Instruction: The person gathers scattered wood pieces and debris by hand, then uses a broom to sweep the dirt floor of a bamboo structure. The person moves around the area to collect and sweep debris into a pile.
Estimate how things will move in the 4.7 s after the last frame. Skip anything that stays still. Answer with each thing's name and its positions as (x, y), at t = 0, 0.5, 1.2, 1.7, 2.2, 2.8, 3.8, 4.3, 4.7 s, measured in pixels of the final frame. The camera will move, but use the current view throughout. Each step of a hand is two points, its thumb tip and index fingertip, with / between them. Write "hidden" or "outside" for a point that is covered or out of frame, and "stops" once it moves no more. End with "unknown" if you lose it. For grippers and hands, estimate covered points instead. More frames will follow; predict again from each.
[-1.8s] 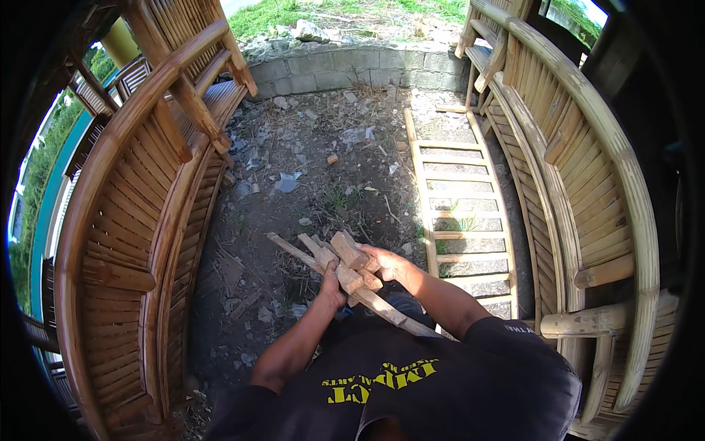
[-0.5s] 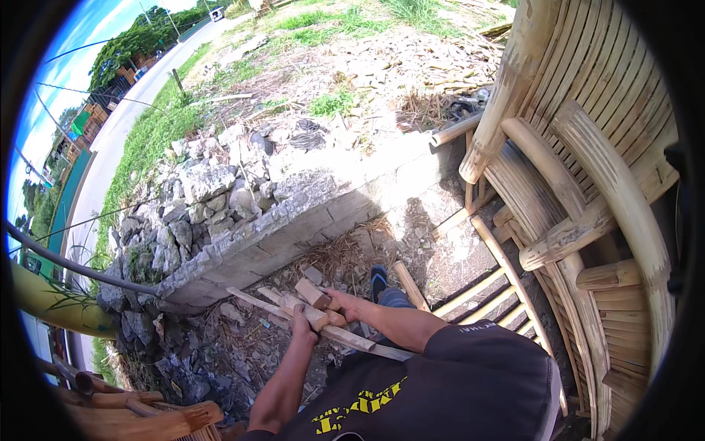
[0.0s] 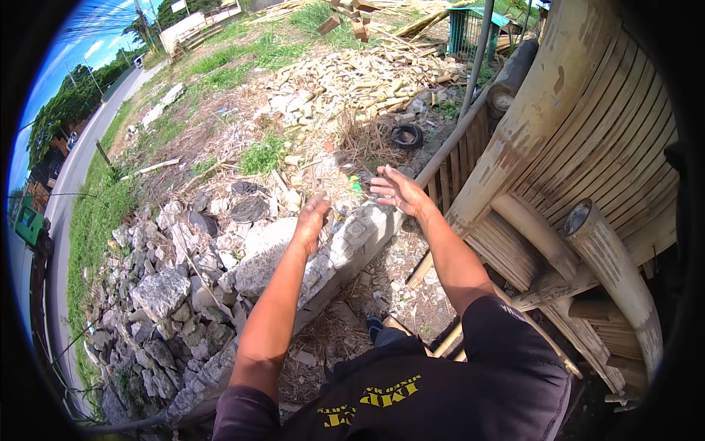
left hand: (326, 201)/(323, 196) (326, 323)/(326, 323) outside outside outside unknown
right hand: (388, 170)/(379, 172) (396, 341)/(392, 341) outside outside unknown

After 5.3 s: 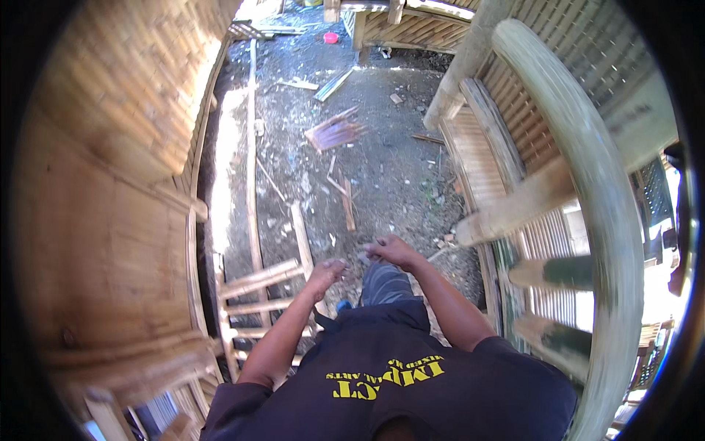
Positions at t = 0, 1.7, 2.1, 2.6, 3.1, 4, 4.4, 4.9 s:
stick broom with blue binding: hidden hidden hidden (536, 92) (536, 92) (536, 99) (555, 102) (559, 101)
left hand: (343, 261)/(347, 263) (486, 52)/(485, 57) (514, 59)/(512, 63) (544, 72)/(543, 75) (545, 87)/(543, 89) (533, 97)/(531, 94) (548, 93)/(549, 93) (555, 95)/(560, 98)
right hand: (367, 246)/(371, 254) (512, 54)/(509, 57) (535, 72)/(533, 74) (554, 78)/(551, 80) (558, 87)/(556, 87) (546, 99)/(544, 100) (562, 97)/(564, 99) (555, 106)/(558, 114)

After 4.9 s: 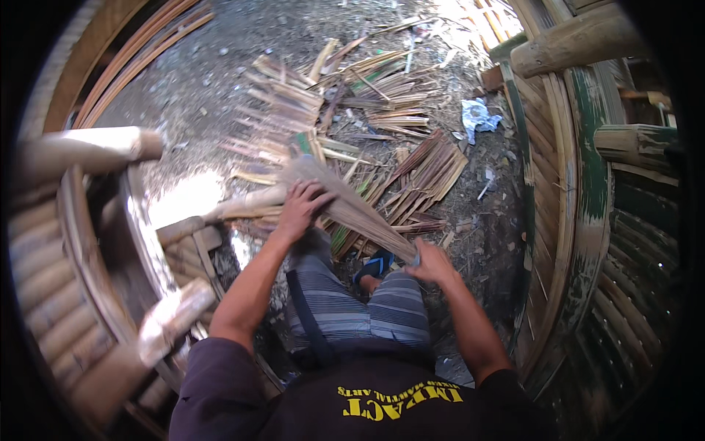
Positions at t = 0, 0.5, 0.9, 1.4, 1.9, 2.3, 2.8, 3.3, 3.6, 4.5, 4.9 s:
stick broom with blue binding: (355, 212) (331, 288) (297, 267) (315, 252) (331, 301) (378, 268) (376, 224) (371, 197) (303, 264) (400, 257) (403, 270)
green and brown palm thatch panel: (358, 215) (358, 215) (358, 215) (358, 215) (358, 215) (358, 215) (349, 177) (338, 136) (374, 111) stops
dry brown palm thatch panel: (430, 173) (430, 173) (430, 173) (430, 173) (430, 173) (430, 173) (430, 173) (430, 173) (430, 173) (430, 173) (427, 151)
left hand: (318, 208)/(330, 189) (310, 310)/(303, 306) (306, 325)/(301, 321) (308, 334)/(306, 329) (318, 337)/(316, 333) (317, 337)/(315, 333) (323, 330)/(321, 326) (324, 329)/(322, 325) (304, 303)/(303, 299) (285, 270)/(285, 266) (310, 266)/(309, 262)
right hand: (407, 266)/(415, 234) (356, 318)/(360, 292) (300, 288)/(310, 274) (321, 266)/(330, 254) (354, 317)/(361, 298) (399, 298)/(409, 279) (380, 253)/(390, 232) (371, 226)/(380, 210) (329, 277)/(331, 265) (390, 248)/(381, 247) (384, 279)/(381, 276)

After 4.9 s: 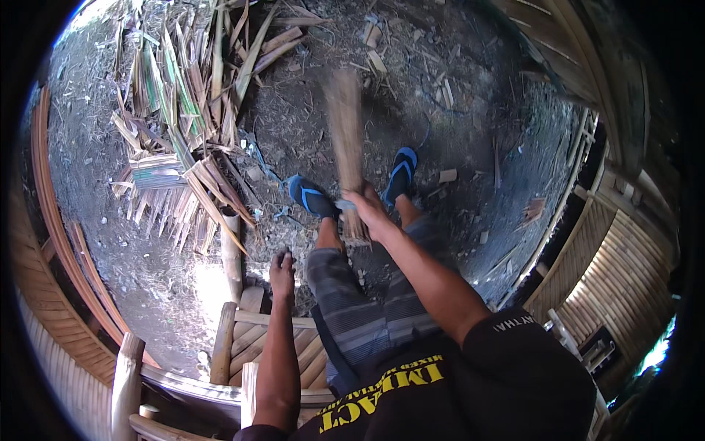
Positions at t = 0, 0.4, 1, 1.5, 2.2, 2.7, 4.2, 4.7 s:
stick broom with blue binding: (348, 154) (354, 151) (464, 191) (466, 176) (493, 256) (525, 259) (521, 265) (537, 254)
green and yellow palm leaf strip: hidden hidden hidden hidden (503, 262) (503, 262) (512, 246) (478, 131)
left hand: (287, 253)/(287, 248) (310, 242)/(306, 239) (418, 175)/(409, 164) (446, 175)/(438, 169) (495, 190)/(489, 185) (531, 222)/(526, 218) (539, 245)/(536, 242) (539, 242)/(536, 240)
right hand: (341, 188)/(341, 184) (381, 203)/(373, 181) (462, 215)/(453, 215) (457, 189)/(449, 190) (493, 253)/(486, 252) (524, 263)/(515, 265) (524, 262)/(518, 263) (536, 268)/(531, 266)

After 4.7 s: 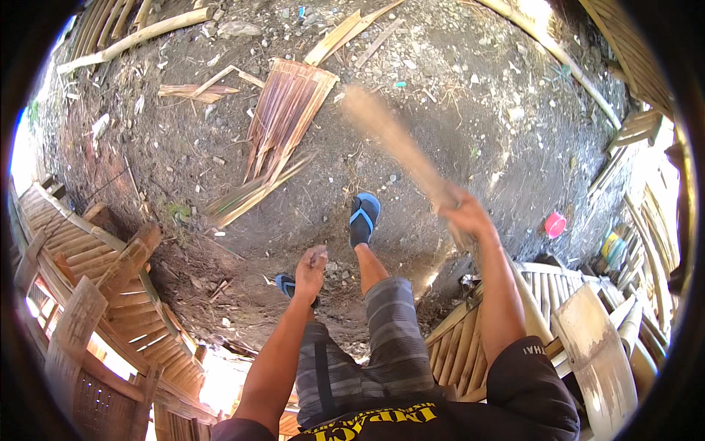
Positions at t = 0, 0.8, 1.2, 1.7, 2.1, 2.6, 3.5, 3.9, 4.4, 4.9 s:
stick broom with blue binding: (410, 160) (319, 159) (302, 196) (273, 126) (219, 171) (204, 171) (249, 268) (219, 275) (206, 281) (191, 268)
reddish-brown palm thatch panel: (286, 116) (286, 116) (286, 116) (286, 116) (286, 116) (286, 116) (226, 237) (232, 264) stops
pale yellow palm leaf strip: (336, 37) (336, 37) (336, 37) (336, 37) (168, 225) (181, 236) hidden hidden hidden hidden
tan dried palm leaf strip: (196, 93) (196, 93) (196, 93) (196, 93) (196, 93) (193, 134) (179, 215) (177, 239) stops
left hand: (325, 255)/(325, 249) (298, 292)/(301, 284) (280, 313)/(282, 305) (277, 302)/(279, 295) (274, 281)/(277, 273) (299, 282)/(299, 275) (268, 308)/(269, 300) (296, 321)/(294, 316) (293, 326)/(287, 324) (282, 333)/(279, 327)
right hand: (435, 205)/(447, 181) (344, 206)/(352, 173) (347, 215)/(340, 177) (302, 148)/(307, 118) (237, 167)/(238, 137) (212, 174)/(217, 142) (264, 271)/(263, 248) (229, 285)/(233, 274) (214, 286)/(217, 276) (199, 274)/(202, 262)

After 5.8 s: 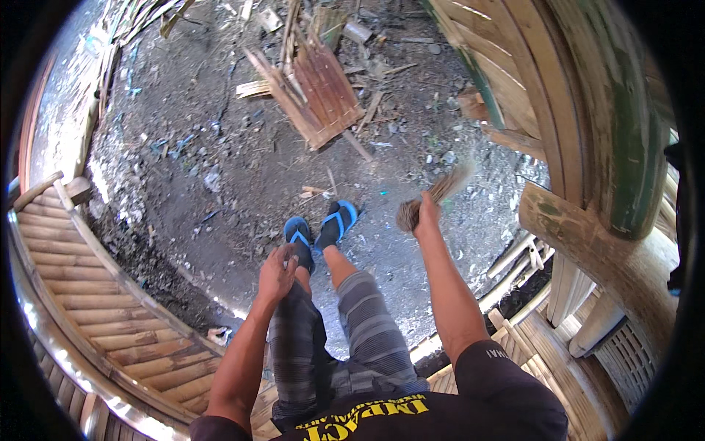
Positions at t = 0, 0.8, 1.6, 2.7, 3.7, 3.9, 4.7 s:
stick broom with blue binding: (435, 196) (296, 156) (261, 171) (196, 49) (317, 62) (307, 28) (347, 47)
reddish-brown palm thatch panel: (319, 94) (319, 94) (319, 94) (189, 29) (174, 7) stops
left hand: (294, 259)/(292, 247) (249, 278)/(246, 271) (240, 279)/(240, 272) (204, 248)/(206, 240) (302, 65)/(306, 93) (299, 52)/(296, 59) (306, 79)/(307, 73)
right hand: (419, 187)/(416, 191) (276, 159)/(280, 161) (266, 225)/(272, 216) (196, 71)/(184, 87) (306, 63)/(292, 75) (296, 39)/(291, 52) (342, 81)/(351, 93)

